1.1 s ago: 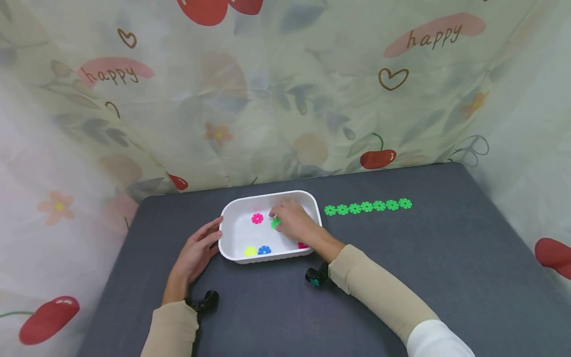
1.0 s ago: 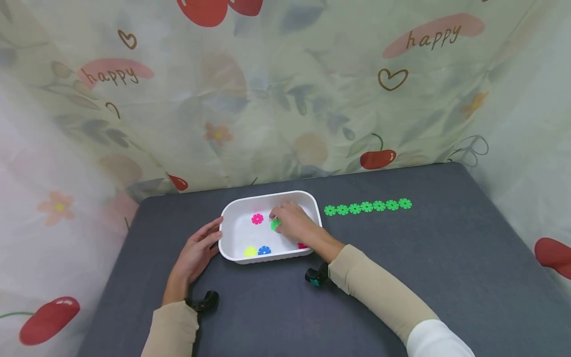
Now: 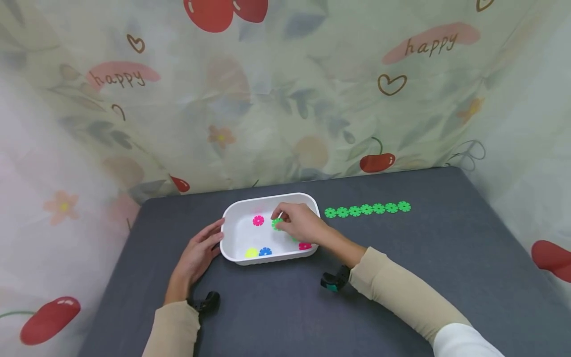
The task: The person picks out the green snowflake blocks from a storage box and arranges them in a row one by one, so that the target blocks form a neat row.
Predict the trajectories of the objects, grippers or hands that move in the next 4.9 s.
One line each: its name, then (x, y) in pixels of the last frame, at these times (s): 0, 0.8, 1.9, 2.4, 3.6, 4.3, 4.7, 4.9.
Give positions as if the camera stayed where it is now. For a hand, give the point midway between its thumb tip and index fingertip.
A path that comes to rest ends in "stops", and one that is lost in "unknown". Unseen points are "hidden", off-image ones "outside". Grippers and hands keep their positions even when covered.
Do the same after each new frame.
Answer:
green snowflake block: (277, 224) (304, 209) (348, 199) (372, 196) (418, 202) stops
right hand: (275, 222) (302, 206) (345, 195) (368, 191) (413, 195) (414, 197) (413, 187) (409, 179)

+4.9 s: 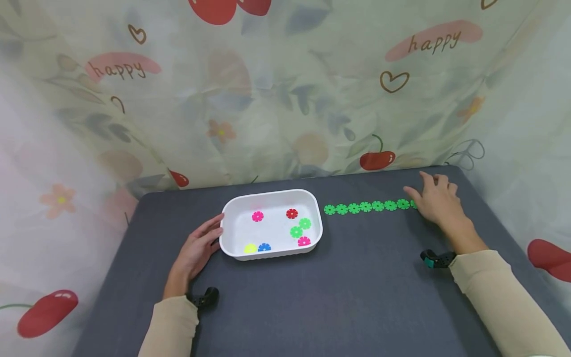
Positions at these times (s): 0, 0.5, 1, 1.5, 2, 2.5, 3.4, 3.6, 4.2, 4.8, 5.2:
green snowflake block: (297, 232) (297, 232) (297, 232) (297, 232) (297, 232) (297, 232) (297, 232) (297, 232) (292, 230) (278, 232) (280, 234)
right hand: (409, 178) (386, 176) (361, 180) (342, 188) (325, 196) (308, 204) (283, 222) (282, 224) (279, 226) (270, 227) (274, 224)

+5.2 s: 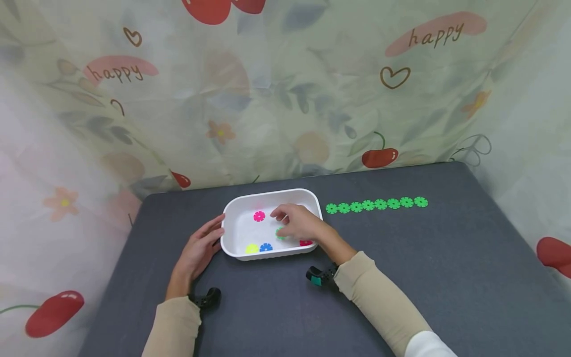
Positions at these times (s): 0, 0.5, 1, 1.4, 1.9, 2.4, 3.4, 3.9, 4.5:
green snowflake block: (281, 234) (281, 233) (273, 231) (276, 215) (304, 199) (334, 192) (384, 194) (414, 194) (435, 201)
right hand: (275, 224) (279, 230) (273, 230) (277, 214) (302, 196) (331, 189) (381, 190) (410, 189) (431, 196)

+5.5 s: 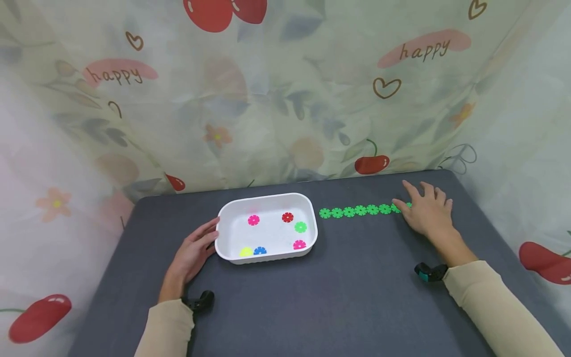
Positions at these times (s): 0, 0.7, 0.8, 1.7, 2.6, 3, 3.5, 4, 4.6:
green snowflake block: (301, 227) (301, 227) (301, 227) (301, 227) hidden hidden hidden hidden (270, 230)
right hand: (395, 188) (356, 192) (350, 193) unknown

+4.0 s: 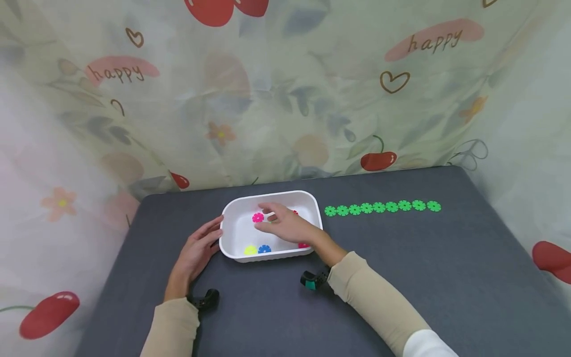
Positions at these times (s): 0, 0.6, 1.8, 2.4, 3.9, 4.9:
green snowflake block: hidden (274, 228) (269, 221) (293, 199) (409, 188) (449, 203)
right hand: (259, 214) (270, 222) (266, 218) (290, 196) (405, 184) (445, 197)

